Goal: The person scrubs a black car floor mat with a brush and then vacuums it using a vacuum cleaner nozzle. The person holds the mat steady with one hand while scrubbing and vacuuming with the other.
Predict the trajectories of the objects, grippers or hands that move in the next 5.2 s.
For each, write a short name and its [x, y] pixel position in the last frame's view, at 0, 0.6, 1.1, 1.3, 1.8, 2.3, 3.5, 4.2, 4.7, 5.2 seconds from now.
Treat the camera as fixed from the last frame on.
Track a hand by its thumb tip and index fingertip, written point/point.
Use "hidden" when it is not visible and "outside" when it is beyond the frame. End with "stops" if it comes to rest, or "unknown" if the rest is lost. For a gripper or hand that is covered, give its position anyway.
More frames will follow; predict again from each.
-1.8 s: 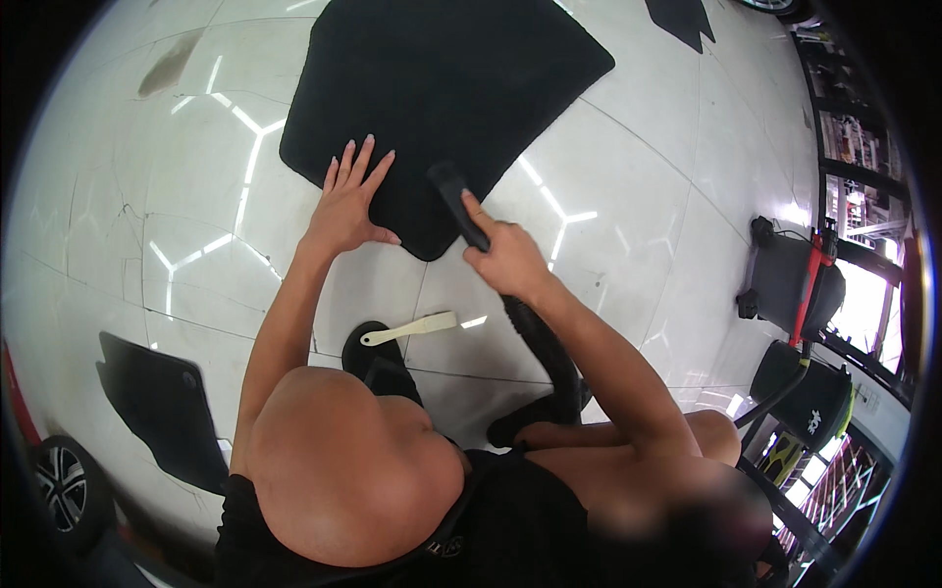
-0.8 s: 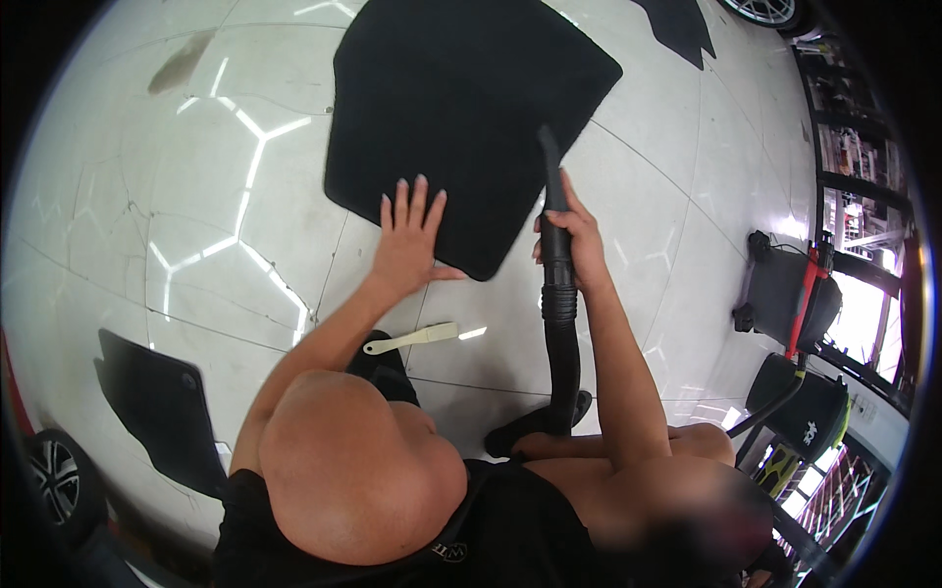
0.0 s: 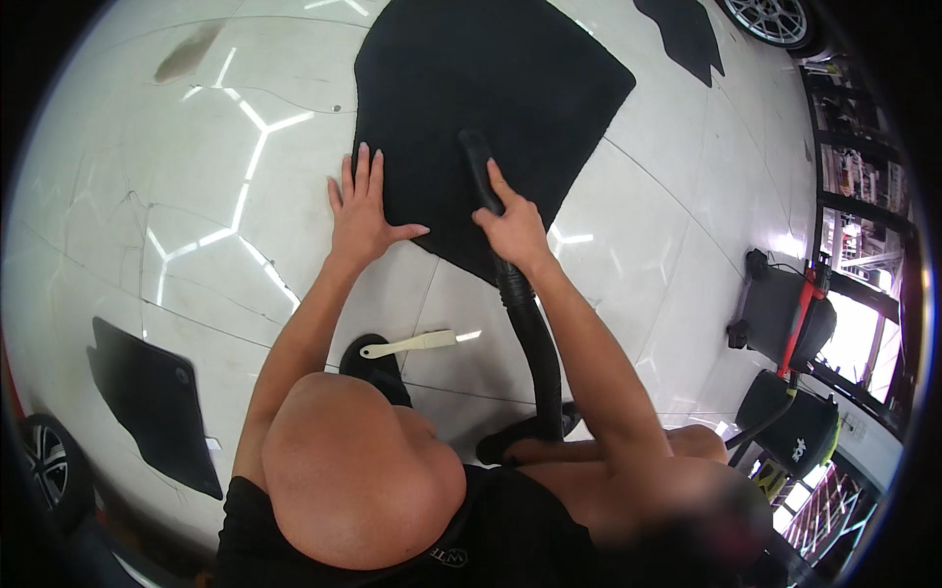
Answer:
black car floor mat: [483, 118] [486, 114] [488, 109] [499, 105] [478, 107] [480, 117] [482, 150] [488, 163] [489, 159] hidden
black vacuum nozzle with hose: [487, 188] [472, 164] [450, 148] [424, 173] [445, 244] [523, 214] [583, 201] [580, 227] [564, 233] [560, 240]
left hand: [425, 230]/[378, 150] [425, 224]/[382, 153] [424, 222]/[379, 153] [422, 220]/[380, 156] [425, 216]/[382, 157] [433, 229]/[388, 149] [434, 235]/[398, 173] [435, 248]/[399, 186] [433, 246]/[401, 183] unknown
right hand: [476, 223]/[483, 167] [445, 195]/[463, 147] [440, 177]/[456, 125] [409, 195]/[429, 148] [463, 263]/[475, 215] [509, 237]/[522, 198] [552, 212]/[565, 185] [571, 245]/[578, 200] [548, 261]/[565, 220] [543, 268]/[556, 220]

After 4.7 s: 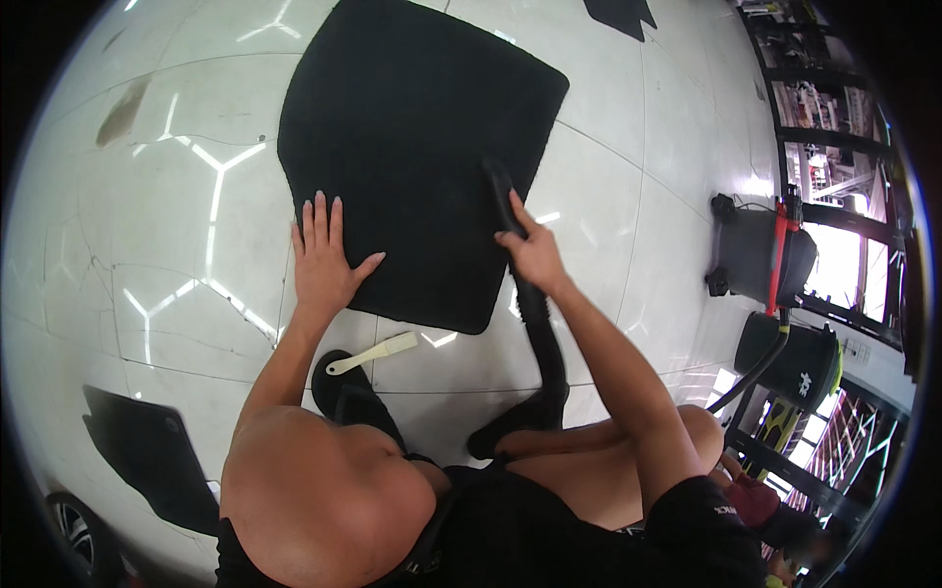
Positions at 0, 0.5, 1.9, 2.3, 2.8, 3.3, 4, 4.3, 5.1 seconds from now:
black vacuum nozzle with hose: [506, 213] [503, 221] [487, 254] [478, 246] [489, 238] [452, 268] [421, 281] [504, 238] [406, 277]
right hand: [494, 244]/[506, 200] [491, 252]/[495, 201] [470, 273]/[498, 238] [473, 261]/[499, 226] [466, 263]/[493, 223] [457, 286]/[471, 234] [446, 303]/[437, 242] [491, 264]/[506, 219] [426, 295]/[434, 240]

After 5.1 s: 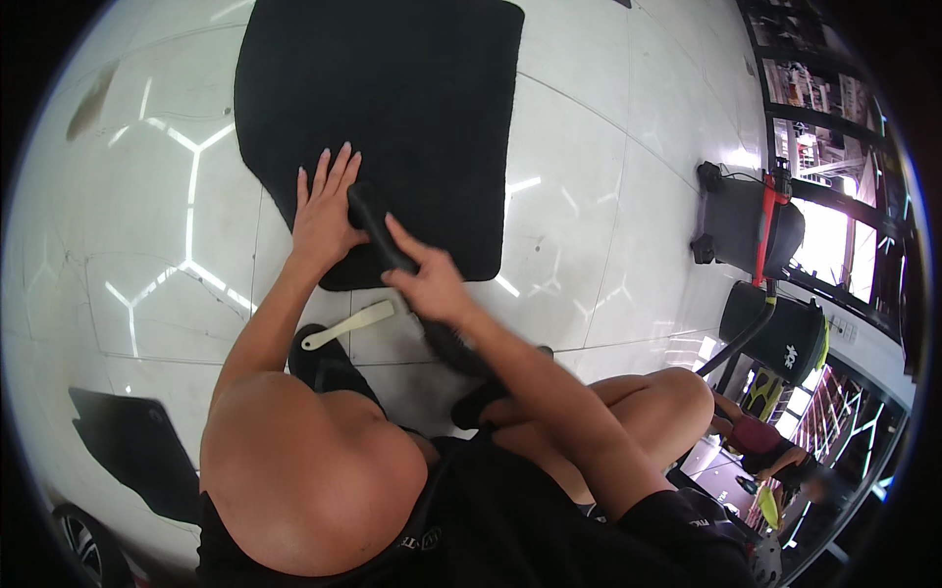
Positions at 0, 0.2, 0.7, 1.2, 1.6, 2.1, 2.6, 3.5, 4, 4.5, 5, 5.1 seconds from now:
black car floor mat: [380, 121] [384, 124] [378, 126] [381, 123] [381, 122] [372, 118] [375, 113] [342, 104] [337, 108] [362, 113] [369, 112] [378, 110]
black vacuum nozzle with hose: [386, 243] [456, 205] [384, 260] [471, 204] [455, 165] [463, 159] [429, 164] [325, 193] [488, 124] [390, 186] [483, 142] [476, 141]
left hand: [379, 235]/[358, 154] [378, 235]/[359, 153] [376, 231]/[358, 152] [381, 231]/[363, 148] [376, 235]/[354, 152] [373, 237]/[348, 154] [380, 234]/[355, 152] [385, 227]/[366, 171] [330, 156]/[302, 116] [372, 188]/[337, 130] stops
right hand: [407, 261]/[414, 203] [435, 243]/[445, 193] [401, 283]/[401, 222] [452, 229]/[474, 181] [433, 195]/[458, 149] [446, 184]/[464, 139] [418, 181]/[431, 141] [344, 198]/[346, 144] [480, 132]/[498, 102] [394, 209]/[403, 157] [456, 171]/[464, 129] [453, 169]/[463, 131]

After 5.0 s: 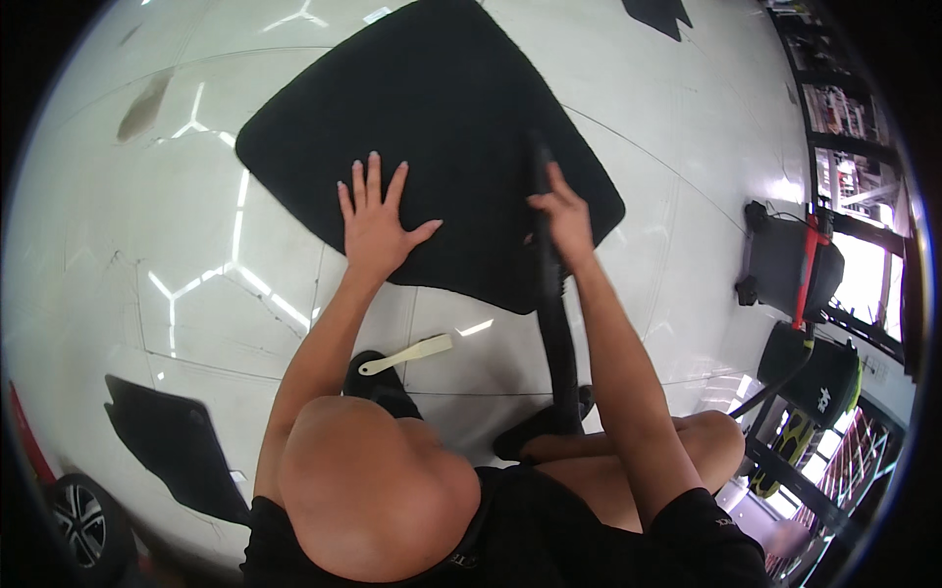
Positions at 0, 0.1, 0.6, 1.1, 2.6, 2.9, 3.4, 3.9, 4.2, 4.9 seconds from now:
black car floor mat: [431, 150] [440, 149] [428, 153] [435, 155] [428, 166] [431, 158] [395, 157] [432, 147] [400, 143] [380, 147]
black vacuum nozzle with hose: [542, 187] [535, 185] [481, 216] [499, 234] [497, 261] [568, 235] [548, 230] [625, 232] [627, 235] [461, 261]
left hand: [437, 220]/[406, 161] [436, 220]/[405, 161] [432, 222]/[398, 164] [431, 224]/[399, 163] [427, 217]/[393, 160] [428, 203]/[392, 150] [390, 192]/[343, 155] [454, 238]/[425, 173] [413, 226]/[371, 169] [451, 244]/[414, 171]
right hand: [515, 215]/[523, 172] [513, 213]/[522, 173] [489, 233]/[490, 180] [504, 261]/[494, 205] [503, 292]/[500, 232] [567, 262]/[568, 212] [540, 246]/[564, 208] [632, 238]/[625, 213] [635, 240]/[623, 213] [484, 281]/[467, 225]

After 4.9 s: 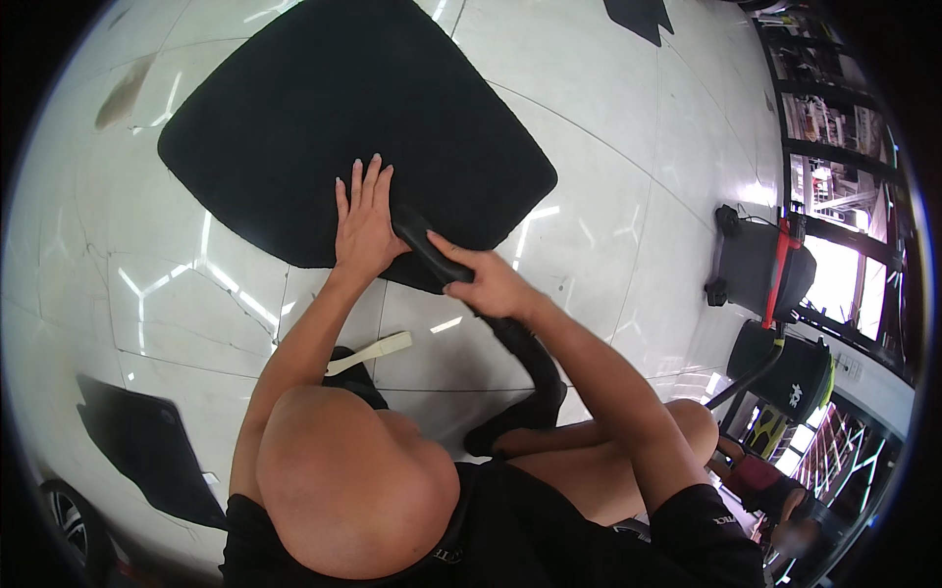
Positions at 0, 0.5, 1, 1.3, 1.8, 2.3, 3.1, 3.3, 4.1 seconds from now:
black car floor mat: [356, 138] [362, 127] [364, 126] [370, 120] [367, 121] [368, 120] [371, 117] [375, 118] [363, 122]
black vacuum nozzle with hose: [433, 256] [487, 205] [512, 203] [465, 226] [433, 232] [482, 219] [508, 196] [515, 199] [459, 227]
left hand: [423, 238]/[389, 164] [433, 223]/[400, 153] [396, 246]/[394, 164] [421, 235]/[405, 157] [421, 224]/[400, 150] unknown
right hand: [456, 276]/[440, 220] [476, 237]/[485, 187] [506, 235]/[517, 185] [459, 251]/[472, 202] [441, 250]/[453, 198] [474, 237]/[482, 196] [499, 221]/[519, 179] [506, 221]/[517, 178] [458, 257]/[455, 208]

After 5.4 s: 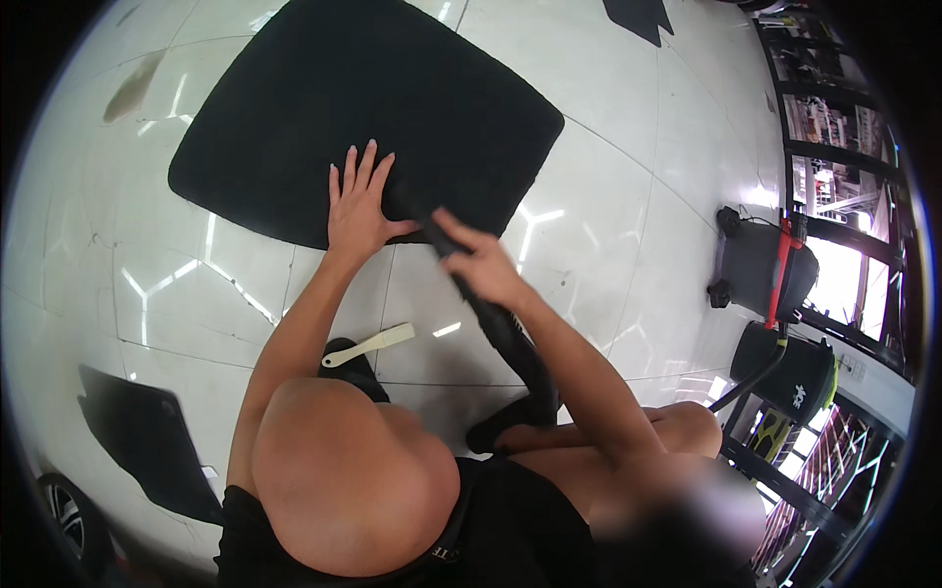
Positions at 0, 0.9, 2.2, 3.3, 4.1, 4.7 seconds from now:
black car floor mat: [364, 121] [379, 115] [374, 107] [374, 109] [379, 111] [383, 109]
black vacuum nozzle with hose: [439, 238] [504, 206] [496, 208] [433, 230] [476, 164] [426, 178]
left hand: [417, 221]/[391, 151] [417, 235]/[403, 158] [413, 215]/[392, 139] [414, 214]/[392, 138] [416, 225]/[376, 141] [413, 219]/[378, 137]
right hand: [448, 257]/[446, 206] [503, 227]/[508, 188] [490, 230]/[498, 193] [454, 236]/[453, 189] [455, 195]/[463, 155] [420, 209]/[432, 164]

